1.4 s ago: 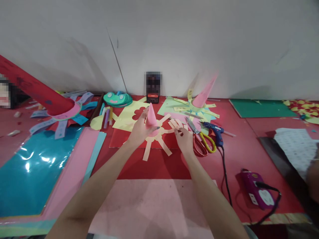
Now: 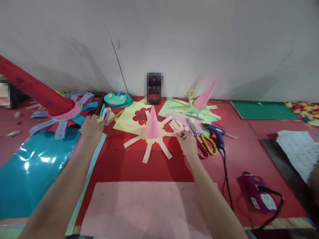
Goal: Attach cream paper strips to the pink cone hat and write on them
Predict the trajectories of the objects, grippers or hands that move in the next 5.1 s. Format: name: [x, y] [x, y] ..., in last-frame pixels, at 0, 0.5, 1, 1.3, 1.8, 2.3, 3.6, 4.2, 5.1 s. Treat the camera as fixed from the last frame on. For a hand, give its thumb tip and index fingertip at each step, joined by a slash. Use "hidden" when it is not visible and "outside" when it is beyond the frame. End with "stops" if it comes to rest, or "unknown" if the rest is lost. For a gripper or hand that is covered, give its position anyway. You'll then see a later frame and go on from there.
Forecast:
yellow paper semicircle: [101, 119] [95, 120] [92, 112] stops
mustard yellow marker: [116, 116] [116, 116] [116, 116] [116, 116] [116, 116] [116, 116] [172, 147] [177, 143] [109, 117]
left hand: [104, 120]/[100, 118] [92, 118]/[91, 115] [103, 117]/[106, 118] [110, 122]/[109, 123] [107, 122]/[103, 123] [104, 123]/[99, 124] [154, 153]/[156, 151] [139, 139]/[141, 138] [102, 120]/[99, 122]
right hand: [177, 133]/[178, 136] [178, 133]/[179, 133] [178, 133]/[179, 134] [180, 133]/[179, 134] [181, 134]/[180, 134] [182, 134]/[182, 131] [163, 146]/[155, 145] [167, 139]/[164, 144] [160, 149]/[158, 142]

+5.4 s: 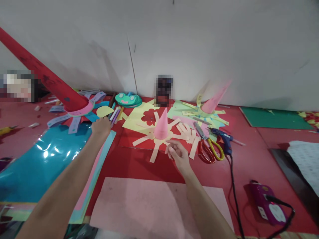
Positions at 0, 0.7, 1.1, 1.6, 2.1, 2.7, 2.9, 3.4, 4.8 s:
pink cone hat with cream strips: [161, 129] [161, 129] [161, 129] [161, 129] [161, 125] [160, 116] [163, 120] [162, 121] [161, 116]
white marker: [113, 116] [175, 158] [194, 152] [196, 142] [193, 140] [195, 141] [196, 140] [190, 141] [192, 141]
left hand: [110, 121]/[108, 122] [157, 167]/[156, 167] [126, 124]/[125, 118] [148, 128]/[146, 116] [164, 130]/[159, 116] [164, 123]/[158, 107] [165, 127]/[162, 110] [164, 131]/[159, 113] [164, 124]/[160, 107]
right hand: [169, 147]/[166, 142] [163, 158]/[156, 155] [185, 147]/[186, 146] [189, 137]/[189, 134] [188, 134]/[187, 135] [191, 133]/[190, 134] [189, 134]/[193, 135] [183, 136]/[186, 138] [187, 134]/[187, 136]

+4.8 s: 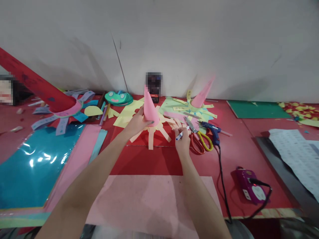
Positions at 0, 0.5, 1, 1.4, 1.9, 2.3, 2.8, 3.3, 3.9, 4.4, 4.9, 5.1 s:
pink cone hat with cream strips: [151, 113] [152, 114] [152, 119] stops
white marker: [181, 135] [181, 135] [181, 134] [174, 135] [175, 134] [176, 134] [183, 137] [188, 139] [175, 137] [168, 136] stops
left hand: [154, 121]/[149, 104] [154, 122]/[152, 106] [140, 121]/[141, 115] [146, 138]/[149, 136] [151, 145]/[153, 135] unknown
right hand: [176, 129]/[177, 131] [177, 129]/[177, 131] [174, 131]/[176, 131] [164, 138]/[166, 135] [170, 137]/[167, 135] [171, 134]/[168, 133] [178, 132]/[177, 129] [184, 130]/[178, 124] [167, 128]/[165, 126] [164, 128]/[163, 128] stops

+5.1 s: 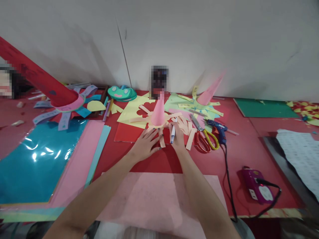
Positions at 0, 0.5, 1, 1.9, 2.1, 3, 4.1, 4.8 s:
right hand: [170, 125]/[167, 125] [166, 128]/[163, 128] [165, 129]/[163, 128] [167, 122]/[169, 130] [164, 124]/[168, 130] [165, 123]/[167, 129] [163, 125]/[169, 133] [163, 126]/[168, 134]

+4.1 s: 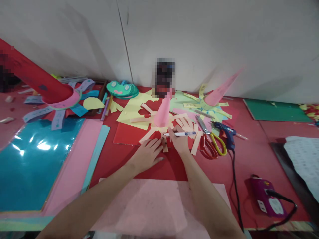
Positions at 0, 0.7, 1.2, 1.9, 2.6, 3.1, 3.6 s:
right hand: [168, 128]/[173, 137] [167, 128]/[172, 137] [167, 128]/[172, 136] [168, 128]/[172, 136] [168, 128]/[172, 135] [169, 128]/[175, 135] [167, 134]/[166, 126]

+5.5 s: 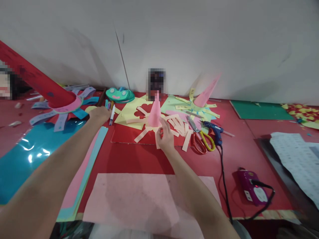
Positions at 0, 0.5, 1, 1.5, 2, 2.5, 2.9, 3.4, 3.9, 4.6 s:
mustard yellow marker: hidden hidden hidden [159, 129] [158, 124] [151, 120] [145, 116] [137, 111] [154, 130] [155, 130]
turquoise marker: [107, 104] [105, 98] [103, 91] [163, 123] [156, 120] [125, 103] [110, 109] [132, 108] [152, 126] [153, 127]
pale pink-grey pen: [194, 115] [194, 115] [194, 115] [194, 115] [194, 115] [206, 114] [219, 113] [186, 132] [188, 141] [190, 140]
right hand: [160, 130]/[158, 118] [160, 130]/[157, 119] [160, 129]/[157, 120] [164, 126]/[158, 124] [180, 113]/[178, 115] [193, 107]/[193, 104] [212, 107]/[204, 107] [178, 127]/[174, 128] [178, 133]/[182, 141] [181, 135]/[185, 143]

